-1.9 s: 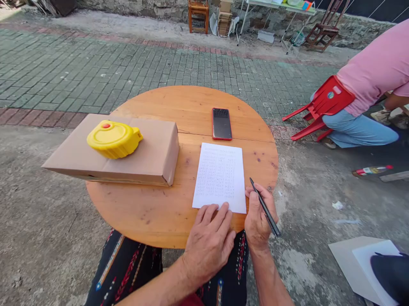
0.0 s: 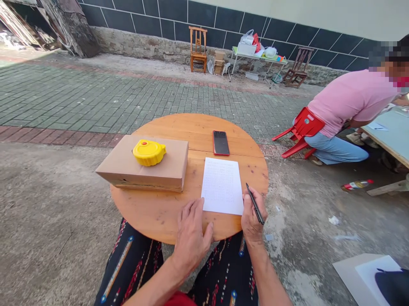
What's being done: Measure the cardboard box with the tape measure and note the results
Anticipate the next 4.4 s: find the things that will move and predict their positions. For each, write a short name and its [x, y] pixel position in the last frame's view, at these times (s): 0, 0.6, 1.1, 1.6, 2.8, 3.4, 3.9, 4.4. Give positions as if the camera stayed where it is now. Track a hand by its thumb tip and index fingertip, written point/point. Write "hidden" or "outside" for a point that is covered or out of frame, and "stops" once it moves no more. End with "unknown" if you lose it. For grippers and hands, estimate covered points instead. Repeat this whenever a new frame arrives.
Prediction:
black pen: [255, 204] [259, 197] [262, 194] [230, 184] [226, 183] stops
left hand: [205, 222]/[204, 199] [206, 223]/[205, 199] [210, 224]/[210, 199] [208, 221]/[209, 201] [208, 224]/[211, 200] [212, 229]/[212, 202] [97, 183]/[93, 170] unknown
right hand: [248, 196]/[248, 188] [250, 190]/[249, 185] [253, 186]/[251, 183] [230, 182]/[222, 174] [253, 204]/[249, 196] [254, 204]/[253, 195] [192, 188]/[198, 170] [142, 163]/[153, 144]

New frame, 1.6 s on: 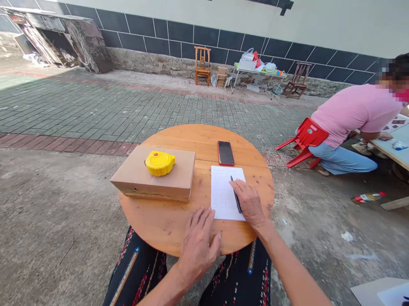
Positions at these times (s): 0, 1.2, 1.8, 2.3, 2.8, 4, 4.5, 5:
yellow tape measure: [160, 163] [160, 163] [160, 163] [160, 163] [162, 165] [199, 298] outside [240, 266]
brown cardboard box: [157, 174] [157, 174] [157, 174] [157, 174] hidden [153, 213] stops
left hand: [214, 233]/[215, 212] [214, 236]/[217, 211] [219, 242]/[219, 213] [111, 191]/[107, 179] unknown
right hand: [236, 192]/[228, 184] [260, 216]/[255, 207] [261, 217]/[259, 206] [201, 199]/[206, 181] [154, 173]/[164, 155] outside/[194, 280] outside unknown

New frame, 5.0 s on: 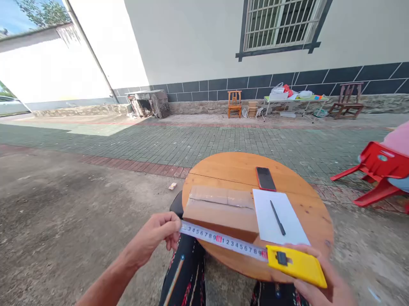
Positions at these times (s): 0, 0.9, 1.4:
yellow tape measure: [296, 264] [267, 192] [274, 198]
left hand: [185, 221]/[178, 233] [197, 190]/[189, 197] [201, 188]/[191, 197]

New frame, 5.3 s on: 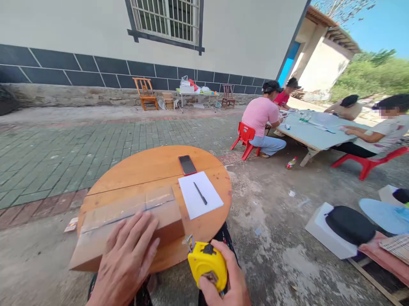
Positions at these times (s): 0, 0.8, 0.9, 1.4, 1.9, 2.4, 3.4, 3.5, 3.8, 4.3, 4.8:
yellow tape measure: [207, 264] [203, 252] [201, 251] [170, 264] [153, 243] [149, 227] [149, 234] [150, 233] [149, 235] [150, 234] [153, 227]
brown cardboard box: [128, 228] [137, 196] [133, 196] stops
left hand: [149, 240]/[158, 222] [141, 186]/[145, 182] [149, 203]/[153, 202] [156, 238]/[154, 244] [125, 167]/[124, 175] [138, 172]/[134, 172] [136, 169]/[133, 172] [136, 169]/[133, 173] [136, 169]/[132, 173] [136, 169]/[133, 171] [120, 169]/[125, 174]
right hand: [205, 273]/[213, 247] [200, 257]/[209, 233] [198, 258]/[207, 233] [174, 268]/[175, 243] [148, 249]/[155, 221] [139, 227]/[145, 205] [138, 237]/[138, 215] [141, 236]/[139, 215] [139, 237]/[140, 215] [143, 237]/[142, 213] [157, 230]/[155, 211]

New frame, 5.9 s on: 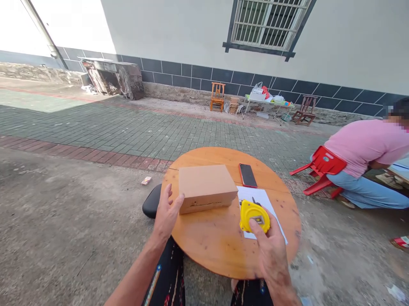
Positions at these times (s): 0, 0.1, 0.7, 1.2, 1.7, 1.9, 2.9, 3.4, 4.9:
black pen: [254, 201] [254, 201] [254, 201] [254, 201] [254, 201] [267, 216] outside [309, 245] [310, 257]
yellow tape measure: [254, 218] [252, 207] [218, 179] [203, 175] stops
brown cardboard box: [206, 188] [206, 187] [204, 187] [203, 187] [196, 186] stops
left hand: [181, 194]/[170, 185] [186, 189]/[177, 181] [187, 190]/[181, 181] [188, 190]/[182, 181] [178, 180]/[178, 173] [165, 193]/[159, 183] unknown
right hand: [252, 217]/[259, 206] [250, 205]/[255, 197] [216, 180]/[221, 168] [218, 183]/[216, 172] [220, 193]/[221, 183] [250, 204]/[246, 200] [341, 304]/[323, 289] [298, 242]/[289, 231] [289, 246]/[284, 244]

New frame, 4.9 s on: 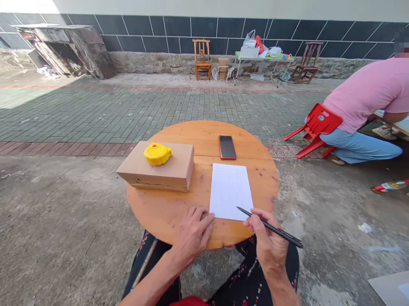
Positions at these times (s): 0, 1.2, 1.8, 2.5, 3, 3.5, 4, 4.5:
black pen: [270, 227] [230, 210] stops
right hand: [253, 216]/[250, 214] [220, 205]/[218, 210] [217, 206]/[214, 210] stops

